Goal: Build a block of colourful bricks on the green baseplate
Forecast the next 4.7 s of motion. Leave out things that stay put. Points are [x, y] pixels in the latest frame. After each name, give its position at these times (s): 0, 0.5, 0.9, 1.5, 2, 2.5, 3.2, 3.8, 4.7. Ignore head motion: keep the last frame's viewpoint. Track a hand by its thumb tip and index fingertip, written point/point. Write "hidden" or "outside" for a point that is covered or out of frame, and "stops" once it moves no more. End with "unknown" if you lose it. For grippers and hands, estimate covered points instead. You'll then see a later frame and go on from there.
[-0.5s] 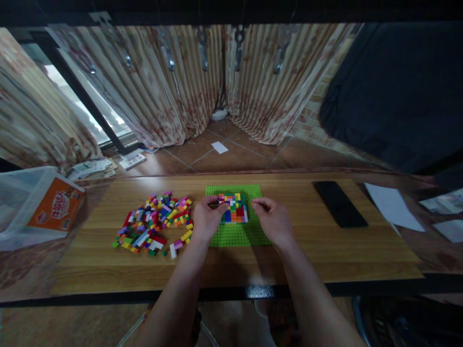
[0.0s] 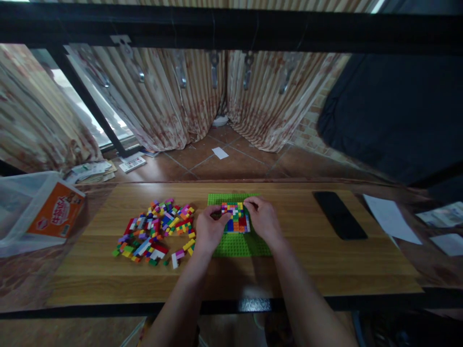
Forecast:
left hand: [230, 213]/[224, 209] [225, 212]/[225, 209] [225, 212]/[226, 209] [223, 211]/[225, 210] [150, 201]/[155, 202] [112, 216]/[116, 217] [99, 222]/[104, 222] [96, 220]/[101, 223] [127, 216]/[125, 215]
right hand: [247, 202]/[242, 204] [245, 202]/[241, 202] [243, 202]/[241, 204] [250, 198]/[245, 199] [237, 211]/[233, 214] [205, 239]/[200, 237] [189, 245]/[185, 243] [165, 258]/[161, 257] [249, 204]/[244, 202]

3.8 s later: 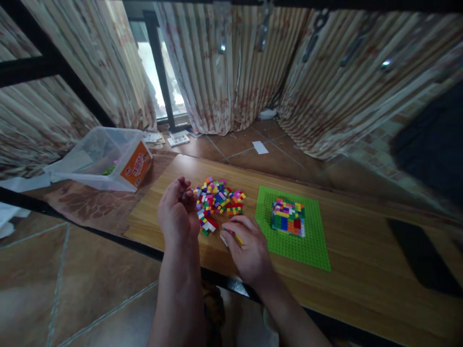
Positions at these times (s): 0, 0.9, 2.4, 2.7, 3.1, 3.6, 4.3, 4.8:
left hand: [182, 178]/[182, 181] [202, 182]/[201, 180] [207, 183]/[205, 182] [209, 184]/[206, 182] [210, 184]/[206, 182] [205, 184]/[202, 183] [194, 183]/[191, 182] [194, 180]/[192, 180]
right hand: [224, 230]/[219, 228] [308, 206]/[299, 202] [300, 206]/[294, 203] [306, 204]/[303, 198] [258, 219]/[250, 217] [239, 224]/[234, 226] [228, 215]/[221, 214] [218, 212]/[219, 213]

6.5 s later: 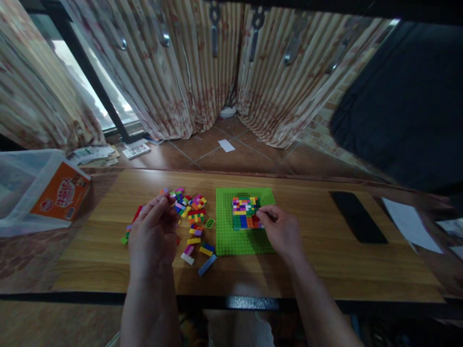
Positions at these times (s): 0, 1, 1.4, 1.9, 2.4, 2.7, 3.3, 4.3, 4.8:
small pale pink brick: hidden hidden hidden hidden hidden [202, 224] [263, 211] [258, 211] [255, 211]
left hand: [169, 198]/[168, 197] [162, 200]/[160, 199] [157, 200]/[155, 200] [122, 206]/[119, 206] [116, 206]/[116, 206] [119, 206]/[118, 205] [156, 200]/[153, 198] [159, 201]/[158, 198] [160, 201]/[159, 199]
right hand: [259, 212]/[256, 215] [254, 209]/[257, 216] [244, 215]/[246, 222] [185, 231]/[180, 233] [178, 229]/[176, 231] [204, 224]/[200, 225] [266, 212]/[262, 213] [260, 210]/[256, 212] [256, 210]/[255, 211]

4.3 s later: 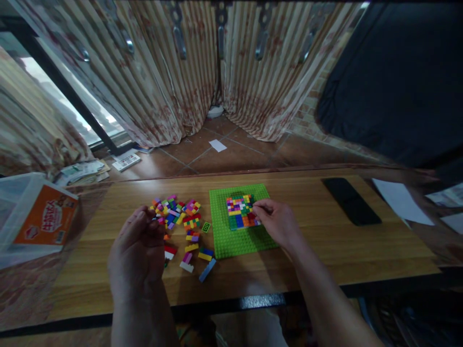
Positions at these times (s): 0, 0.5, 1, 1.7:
right hand: [254, 208]/[251, 210] [250, 209]/[249, 209] [253, 207]/[252, 209] [235, 230]/[232, 192]

